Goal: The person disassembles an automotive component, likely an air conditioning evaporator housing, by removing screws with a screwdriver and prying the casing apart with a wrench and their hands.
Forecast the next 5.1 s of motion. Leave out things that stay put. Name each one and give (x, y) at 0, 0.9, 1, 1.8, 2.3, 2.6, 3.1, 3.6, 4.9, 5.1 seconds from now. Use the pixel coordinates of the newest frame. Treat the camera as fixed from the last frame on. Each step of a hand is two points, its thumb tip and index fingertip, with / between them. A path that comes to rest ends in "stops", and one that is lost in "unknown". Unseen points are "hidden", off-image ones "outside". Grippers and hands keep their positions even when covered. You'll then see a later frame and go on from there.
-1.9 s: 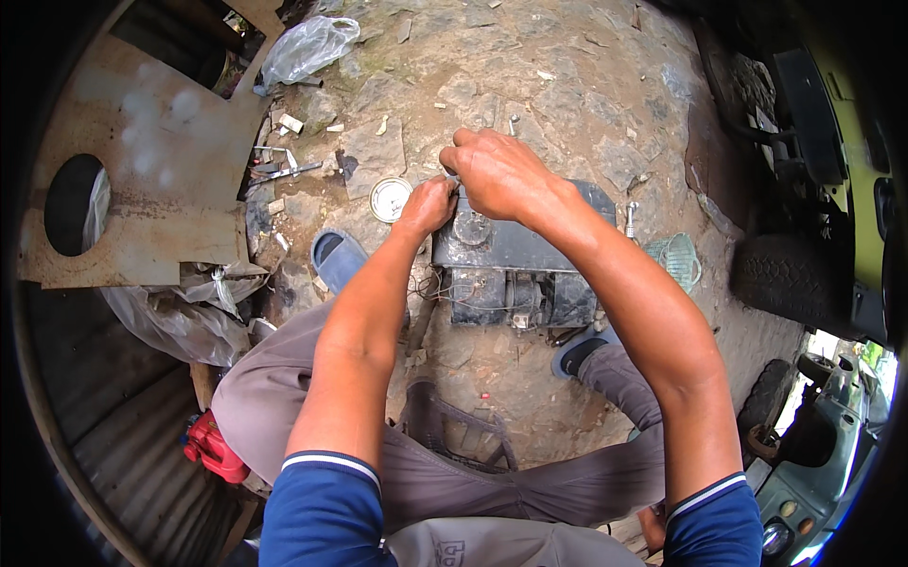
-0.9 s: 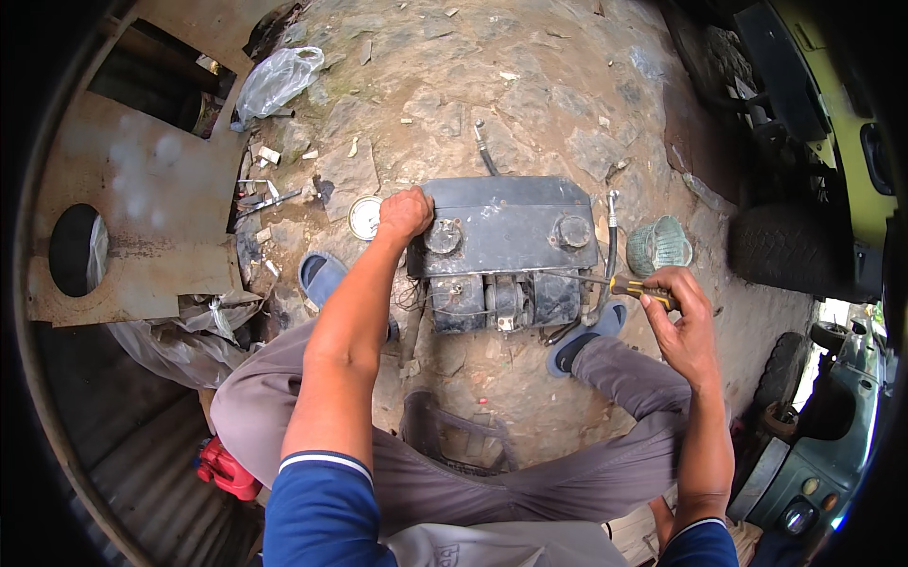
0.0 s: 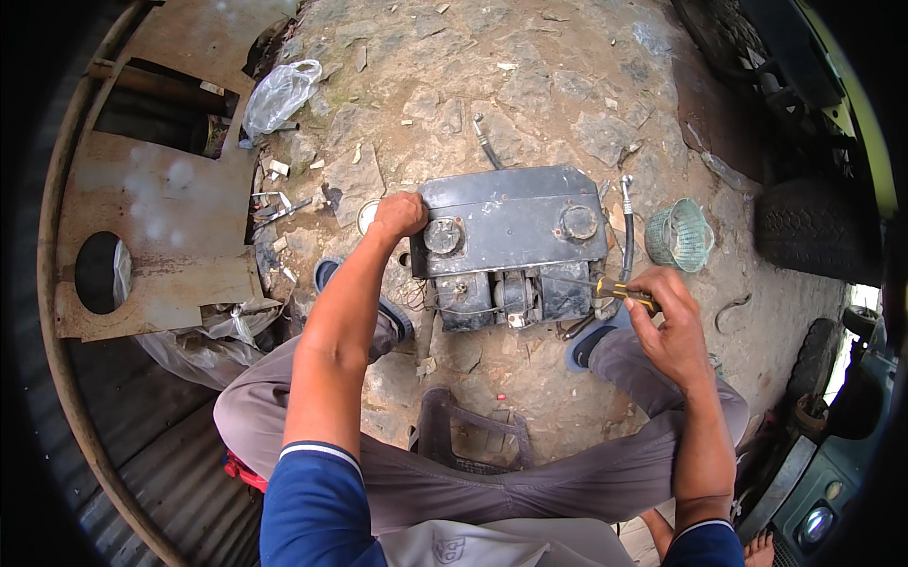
yellow and black screwdriver: (603, 288) (599, 283) (597, 281) (542, 168) (542, 167) (519, 170) (521, 164) (524, 163) (509, 174) (495, 176)
left hand: (423, 204)/(412, 210) (382, 224)/(378, 220) (383, 225)/(379, 222) (438, 321)/(430, 291) (486, 369)/(484, 360) stops
right hand: (635, 304)/(636, 289) (634, 295)/(639, 281) (634, 293)/(639, 279) (554, 149)/(561, 143) (549, 147)/(559, 140) (521, 165)/(523, 149) (523, 145)/(532, 132) (525, 146)/(536, 132) (508, 155)/(514, 130) (489, 152)/(493, 127)

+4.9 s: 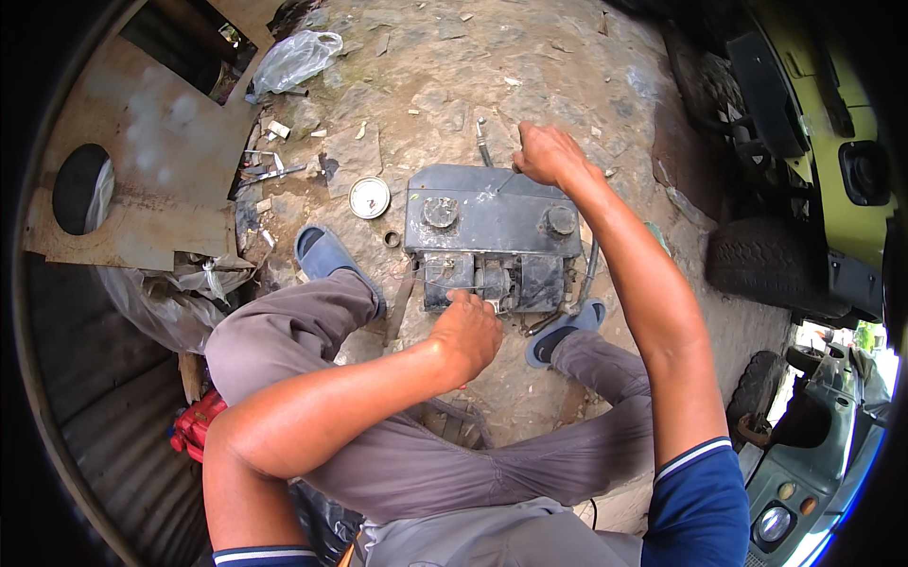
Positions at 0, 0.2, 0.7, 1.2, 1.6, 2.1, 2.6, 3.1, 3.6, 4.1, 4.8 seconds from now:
yellow and black screwdriver: (515, 170) (503, 169) (513, 163) (516, 169) (517, 174) (516, 172) (514, 171) (511, 169) hidden hidden (546, 159)
left hand: (480, 335)/(476, 327) (480, 336)/(477, 327) (482, 334)/(480, 323) (463, 317)/(456, 298) (489, 202)/(488, 191) (491, 194)/(490, 188) stops
right hand: (519, 154)/(526, 134) (504, 148)/(510, 128) (501, 146)/(523, 131) (519, 148)/(529, 146) (519, 150)/(531, 143) (520, 145)/(529, 141) (504, 145)/(514, 136) (506, 144)/(517, 136) (506, 149)/(515, 141) (501, 151)/(513, 137) (556, 160)/(550, 145)

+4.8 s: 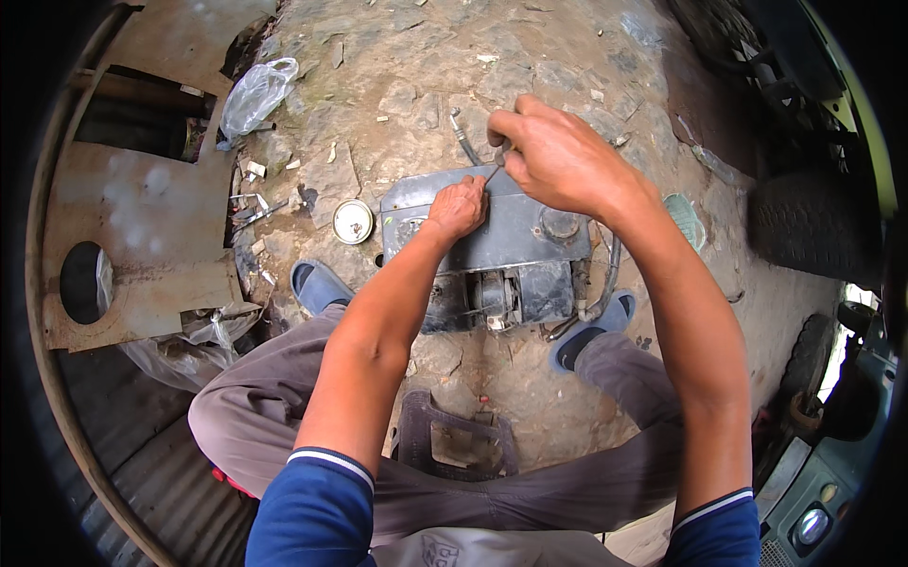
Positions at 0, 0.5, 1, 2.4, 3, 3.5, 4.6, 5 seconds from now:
yellow and black screwdriver: (501, 159) (617, 174) (612, 164) (614, 158) (608, 174) (613, 176) (622, 170) (623, 170)
left hand: (483, 194)/(477, 188) (487, 190)/(473, 189) (483, 188)/(468, 188) (474, 185)/(462, 201) (349, 227)/(345, 226) (357, 223)/(348, 220) (554, 191)/(556, 182) (554, 192)/(555, 185)
right hand: (513, 157)/(505, 138) (635, 168)/(636, 155) (624, 153)/(629, 143) (625, 146)/(638, 141) (637, 165)/(645, 160) stops

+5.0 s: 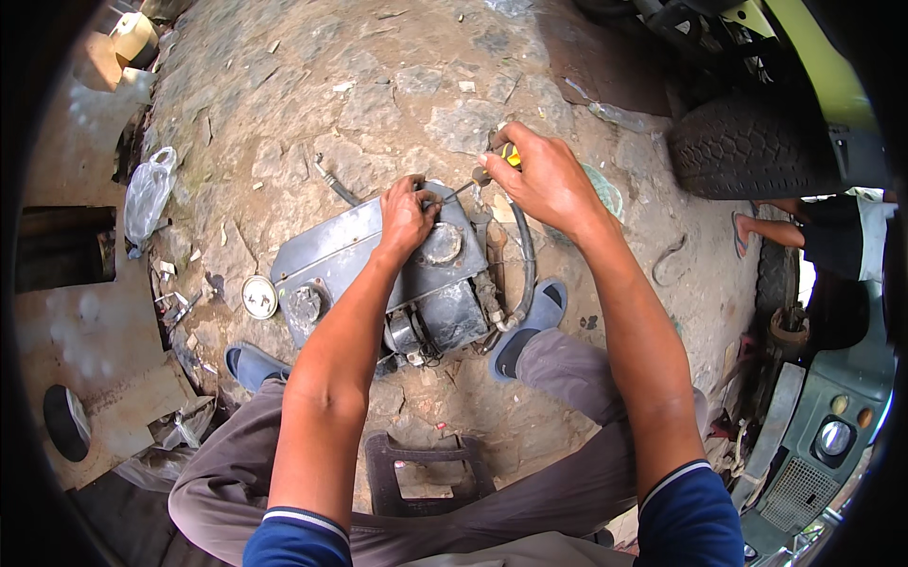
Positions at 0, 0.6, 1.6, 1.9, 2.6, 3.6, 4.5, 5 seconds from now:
yellow and black screwdriver: (482, 174) (478, 175) (449, 181) (448, 188) hidden (439, 191) hidden hidden
left hand: (437, 208)/(436, 200) (437, 208)/(435, 199) (434, 212)/(430, 199) (432, 210)/(431, 197) (423, 211)/(415, 188) (434, 210)/(430, 191) (438, 207)/(438, 186) (438, 205)/(438, 189)
right hand: (488, 160)/(512, 154) (488, 163)/(507, 153) (445, 162)/(465, 150) (440, 179)/(445, 143) (415, 168)/(421, 139) (424, 167)/(429, 129) (416, 171)/(432, 152) (405, 160)/(419, 147)

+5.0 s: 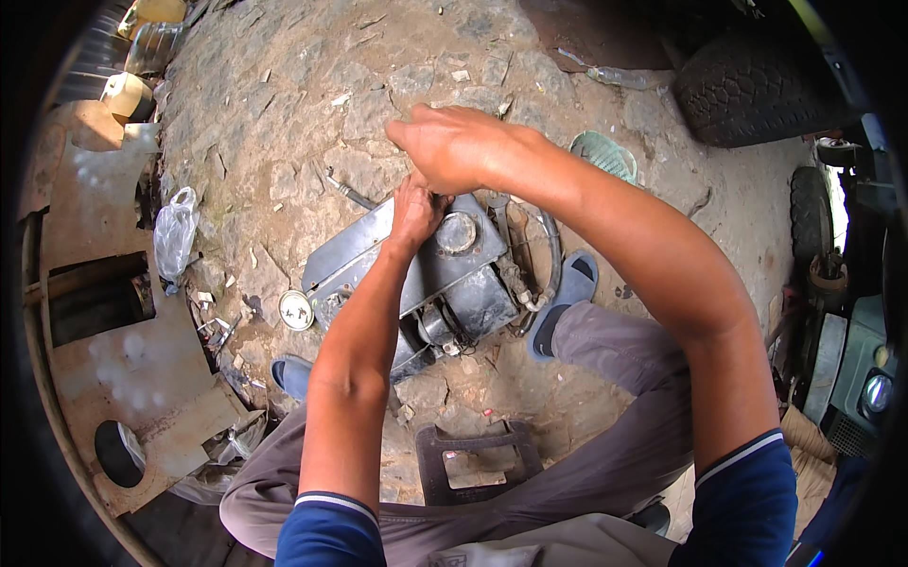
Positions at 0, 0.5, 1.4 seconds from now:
right hand: (397, 161)/(409, 147) (419, 167)/(426, 147) (415, 171)/(418, 147)

